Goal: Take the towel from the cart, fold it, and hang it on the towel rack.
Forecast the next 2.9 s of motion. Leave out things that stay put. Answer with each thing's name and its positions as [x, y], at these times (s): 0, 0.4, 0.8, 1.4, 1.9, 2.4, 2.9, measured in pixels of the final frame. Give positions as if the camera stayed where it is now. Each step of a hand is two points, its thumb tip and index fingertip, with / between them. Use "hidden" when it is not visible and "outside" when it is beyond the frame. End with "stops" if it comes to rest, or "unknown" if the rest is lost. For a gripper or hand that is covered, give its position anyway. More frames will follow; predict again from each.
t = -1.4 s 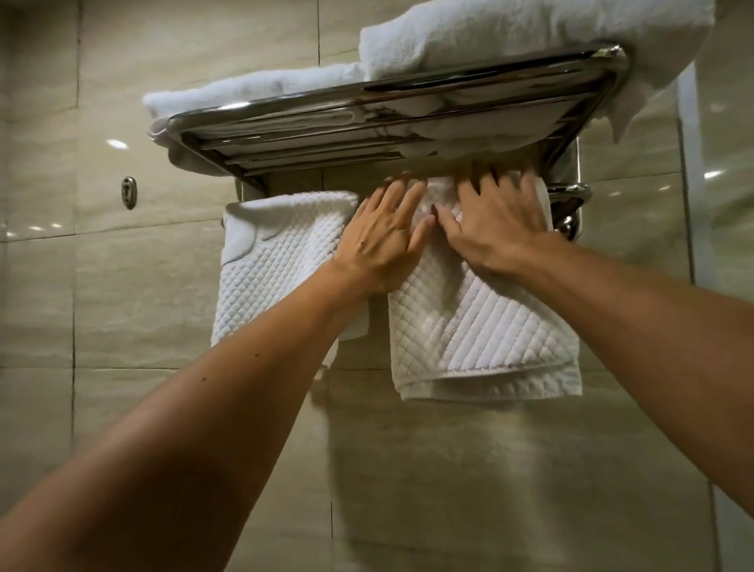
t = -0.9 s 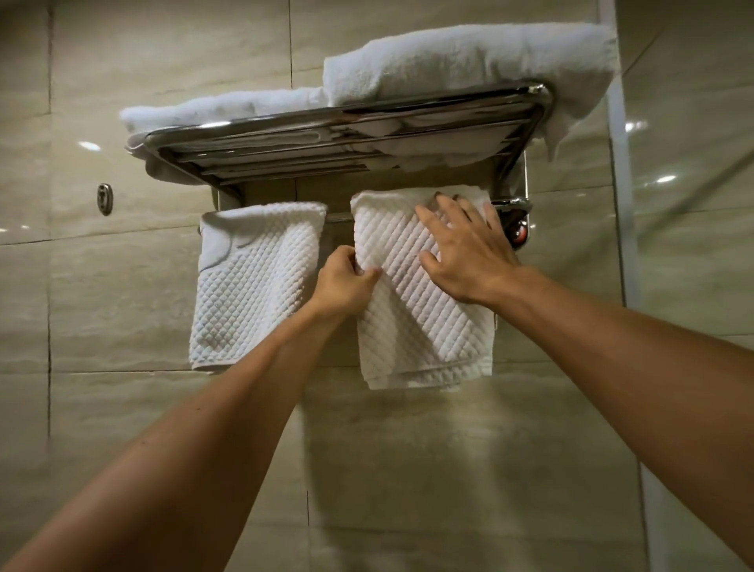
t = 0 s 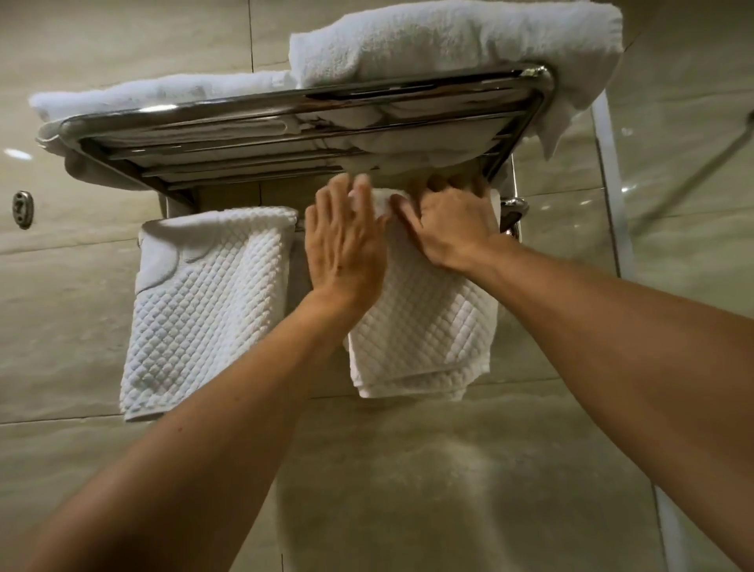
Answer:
white quilted towel: [422, 295] [419, 294] [423, 295] [384, 277] [384, 277] [384, 277] [399, 303]
white quilted towel: [209, 307] [209, 307] [218, 310] [221, 313] [224, 307] [253, 313] [233, 314]
left hand: [385, 214]/[365, 189] [397, 226]/[383, 186] [310, 222]/[299, 189] [167, 265]/[156, 270] [163, 294]/[172, 275] [232, 250]/[220, 211] [307, 273]/[298, 207]
right hand: [394, 194]/[411, 216] [403, 226]/[422, 194] [354, 222]/[355, 186] [262, 242]/[295, 212] [291, 239]/[279, 223] [255, 246]/[276, 200] [339, 238]/[376, 198]

